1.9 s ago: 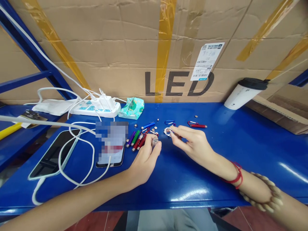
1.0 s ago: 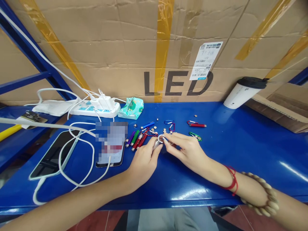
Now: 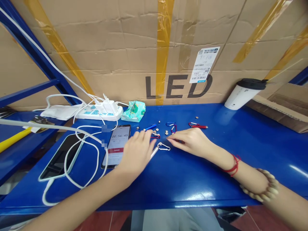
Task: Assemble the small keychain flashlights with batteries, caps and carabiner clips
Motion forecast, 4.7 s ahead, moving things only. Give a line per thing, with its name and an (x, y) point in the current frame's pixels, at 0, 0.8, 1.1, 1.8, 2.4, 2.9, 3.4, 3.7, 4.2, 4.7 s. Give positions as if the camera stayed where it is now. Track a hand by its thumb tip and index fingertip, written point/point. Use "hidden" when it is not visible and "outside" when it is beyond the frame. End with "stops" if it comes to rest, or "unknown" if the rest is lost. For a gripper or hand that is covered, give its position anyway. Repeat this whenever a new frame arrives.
green mini flashlight: hidden hidden (139, 136) (146, 127) (159, 152) (157, 153) (155, 150) (155, 151) (154, 148) (154, 149)
green carabiner clip: (197, 137) (197, 137) (197, 137) (197, 137) (193, 137) (183, 130) hidden hidden hidden hidden
left hand: (153, 139)/(151, 133) (150, 141)/(143, 143) (140, 137)/(134, 134) (149, 128)/(149, 128) (168, 150)/(161, 162) (166, 149)/(159, 158) (162, 148)/(154, 155) (164, 148)/(155, 156) (165, 146)/(156, 155) (165, 145)/(157, 155)
right hand: (171, 140)/(169, 140) (164, 154)/(154, 150) (175, 132)/(169, 130) (185, 126)/(185, 123) (190, 140)/(191, 138) (180, 130)/(182, 133) (181, 140)/(181, 137) (182, 136)/(180, 136) (181, 133)/(179, 133) (182, 132)/(180, 133)

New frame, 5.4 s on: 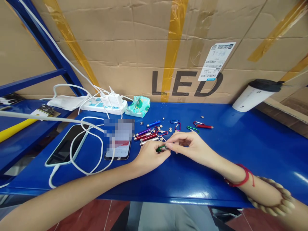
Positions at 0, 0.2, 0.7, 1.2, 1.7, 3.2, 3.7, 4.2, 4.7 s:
button cell battery: hidden hidden hidden hidden hidden (174, 140) (166, 147) hidden hidden
right hand: (167, 145)/(165, 147) (167, 146)/(165, 146) (171, 149)/(165, 145) (171, 149)/(165, 146) (169, 151)/(165, 149) (177, 143)/(175, 142) (171, 148)/(166, 146) (173, 134)/(171, 125) (173, 136)/(169, 133)

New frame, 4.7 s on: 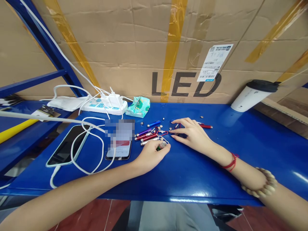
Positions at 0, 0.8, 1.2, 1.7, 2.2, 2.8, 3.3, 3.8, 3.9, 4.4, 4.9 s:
green mini flashlight: (161, 146) (162, 148) (162, 148) (162, 149) (161, 147) (161, 147) (155, 141) (159, 143) stops
left hand: (171, 144)/(160, 152) (168, 148)/(159, 152) (168, 148)/(162, 153) (167, 148)/(161, 153) (166, 148)/(162, 152) (170, 145)/(159, 151) (168, 136)/(158, 148) (169, 140)/(163, 147) (169, 141)/(164, 147) (169, 142)/(161, 148) (169, 142)/(161, 149)
right hand: (173, 136)/(170, 133) (172, 145)/(169, 142) (172, 148)/(170, 145) (175, 144)/(172, 140) (174, 147)/(167, 143) (174, 141)/(173, 130) (193, 122)/(193, 120) (204, 118)/(201, 117) (203, 119)/(201, 118) (198, 119)/(196, 117) (180, 129)/(177, 126)

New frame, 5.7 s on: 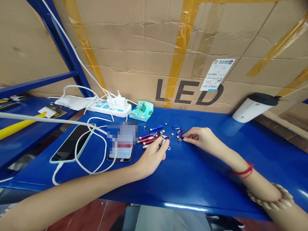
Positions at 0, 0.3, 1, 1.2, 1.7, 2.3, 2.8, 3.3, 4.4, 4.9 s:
green mini flashlight: (160, 145) (162, 146) (170, 150) (171, 152) (169, 152) (165, 147) (168, 153) (167, 152) (165, 148) (167, 148)
silver flashlight end cap: (182, 137) (180, 136) (177, 150) (178, 151) (174, 152) (173, 144) (175, 153) (174, 152) (172, 144) (176, 145)
left hand: (169, 140)/(165, 150) (170, 143)/(170, 150) (175, 151)/(178, 153) (175, 153)/(178, 155) (172, 153)/(175, 153) (171, 146)/(174, 146) (172, 154)/(172, 155) (171, 154)/(173, 151) (172, 146)/(173, 144) (172, 147)/(174, 149)
right hand: (184, 139)/(182, 138) (182, 136)/(182, 136) (177, 149)/(178, 149) (178, 151)/(179, 152) (173, 154)/(176, 154) (178, 149)/(176, 143) (177, 152)/(177, 154) (173, 153)/(173, 154) (179, 139)/(179, 139) (179, 144)/(176, 143)

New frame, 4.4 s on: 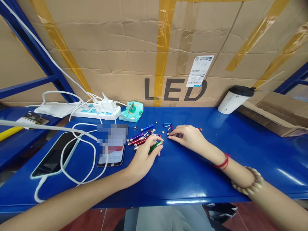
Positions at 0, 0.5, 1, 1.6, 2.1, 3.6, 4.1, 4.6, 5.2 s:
green mini flashlight: (155, 147) (157, 147) (159, 151) (161, 153) (156, 147) (152, 148) (151, 148) (148, 143) (151, 147)
green carabiner clip: (183, 131) (183, 131) (183, 131) (183, 131) hidden (183, 131) (179, 130) (161, 146) (161, 154)
silver flashlight end cap: (161, 143) (165, 143) (167, 149) (167, 152) (162, 143) (156, 142) (154, 142) (148, 138) (151, 142)
left hand: (161, 145)/(163, 142) (162, 146)/(164, 147) (163, 151)/(164, 153) (163, 154)/(165, 154) (161, 145)/(161, 147) (158, 148)/(159, 144) (157, 147)/(157, 146) (157, 139)/(152, 144) (159, 145)/(154, 149)
right hand: (169, 136)/(170, 137) (167, 142)/(165, 141) (167, 148)/(169, 148) (167, 155)/(168, 155) (168, 136)/(168, 135) (185, 133)/(184, 129) (181, 132)/(178, 129) (161, 149)/(160, 144) (161, 157)/(160, 156)

